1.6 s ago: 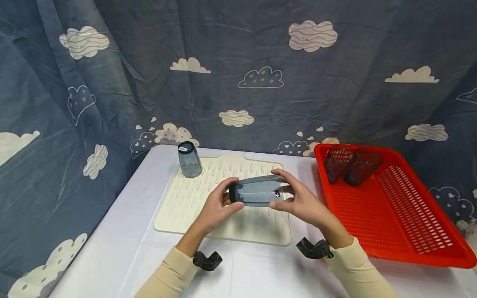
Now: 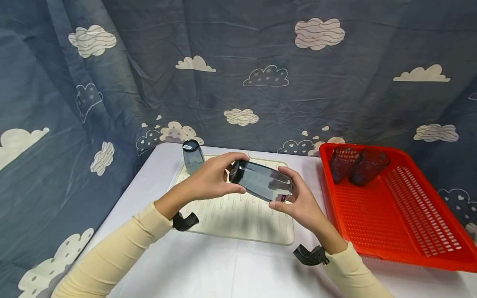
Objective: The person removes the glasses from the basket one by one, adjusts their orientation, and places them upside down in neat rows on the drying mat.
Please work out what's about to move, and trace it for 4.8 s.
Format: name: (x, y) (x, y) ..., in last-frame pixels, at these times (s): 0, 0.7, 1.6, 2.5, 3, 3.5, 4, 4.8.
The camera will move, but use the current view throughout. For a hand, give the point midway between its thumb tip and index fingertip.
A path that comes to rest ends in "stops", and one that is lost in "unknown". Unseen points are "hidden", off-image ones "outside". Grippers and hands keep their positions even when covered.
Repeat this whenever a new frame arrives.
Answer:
translucent blue-gray drinking glass: (262, 181) (261, 172) (237, 158) (228, 157) (227, 155) (227, 157) (227, 159) (230, 161)
left hand: (253, 176) (257, 163) (243, 150) (236, 148) (235, 148) (237, 148) (236, 150) (239, 152)

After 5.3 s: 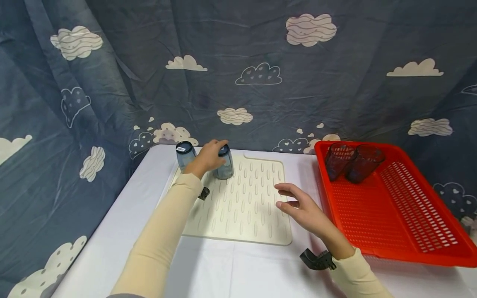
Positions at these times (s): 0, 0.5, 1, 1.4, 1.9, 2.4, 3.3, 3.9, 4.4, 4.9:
left hand: (234, 150) (235, 150) (233, 150) (229, 145) (233, 167) (247, 172) (267, 172) (280, 180) (290, 184) (291, 189)
right hand: (281, 194) (284, 196) (291, 198) (301, 196) (320, 197) (345, 183) (381, 160) (385, 151) (382, 148) (374, 152)

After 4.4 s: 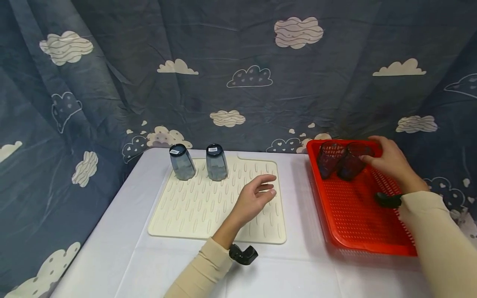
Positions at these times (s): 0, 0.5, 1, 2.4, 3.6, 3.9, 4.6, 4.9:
translucent blue-gray drinking glass: (354, 161) (354, 161) (355, 162) (386, 167) (369, 162) (351, 165) (312, 178) (290, 179)
left hand: (282, 183) (283, 188) (282, 190) (297, 202) (282, 195) (274, 195) (269, 192) (266, 191)
right hand: (370, 146) (363, 150) (363, 153) (396, 157) (376, 154) (358, 161) (321, 175) (303, 175)

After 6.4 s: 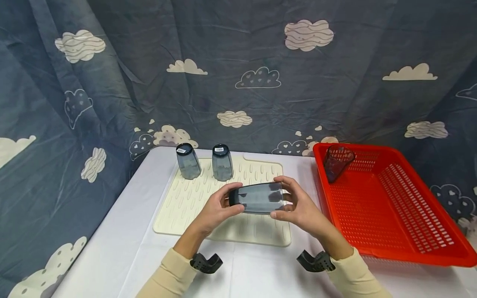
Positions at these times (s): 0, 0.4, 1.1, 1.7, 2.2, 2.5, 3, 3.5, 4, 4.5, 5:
translucent blue-gray drinking glass: (258, 198) (259, 199) (259, 191) (268, 180) (261, 159) (259, 154) (257, 157) (255, 162) (256, 165) stops
left hand: (251, 195) (251, 192) (254, 178) (269, 168) (268, 149) (267, 144) (266, 149) (265, 153) (267, 157) (269, 157) (271, 155)
right hand: (277, 196) (279, 199) (276, 197) (280, 188) (294, 185) (295, 189) (297, 190) (309, 190) (317, 189) (320, 189) (322, 190)

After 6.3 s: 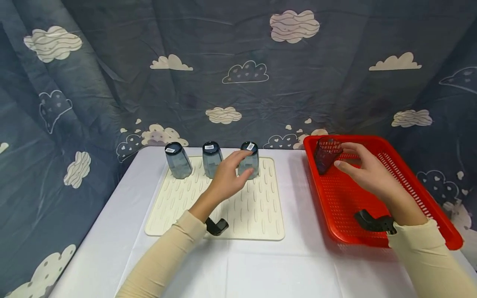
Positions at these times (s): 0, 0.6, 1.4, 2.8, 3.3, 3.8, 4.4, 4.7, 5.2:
translucent blue-gray drinking glass: (327, 156) (327, 156) (327, 155) (335, 153) (360, 139) (354, 140) (330, 157) (311, 167) (282, 178)
left hand: (259, 161) (250, 180) (249, 191) (247, 196) (244, 196) (245, 197) (253, 208) (254, 209) (249, 203)
right hand: (342, 152) (340, 145) (330, 147) (343, 144) (369, 128) (366, 129) (344, 146) (324, 156) (295, 168)

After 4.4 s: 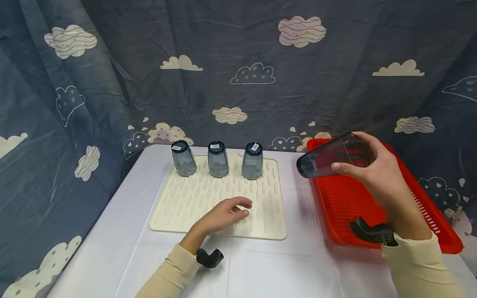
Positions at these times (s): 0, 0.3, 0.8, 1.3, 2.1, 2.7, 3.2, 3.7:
translucent blue-gray drinking glass: (335, 156) (316, 165) (288, 176) (257, 187) (249, 191) (243, 196) (243, 194) (245, 188)
left hand: (257, 207) (257, 208) (253, 202) (241, 194) (241, 197) (233, 191) (233, 186) (236, 177)
right hand: (348, 147) (329, 156) (299, 167) (270, 178) (265, 184) (262, 195) stops

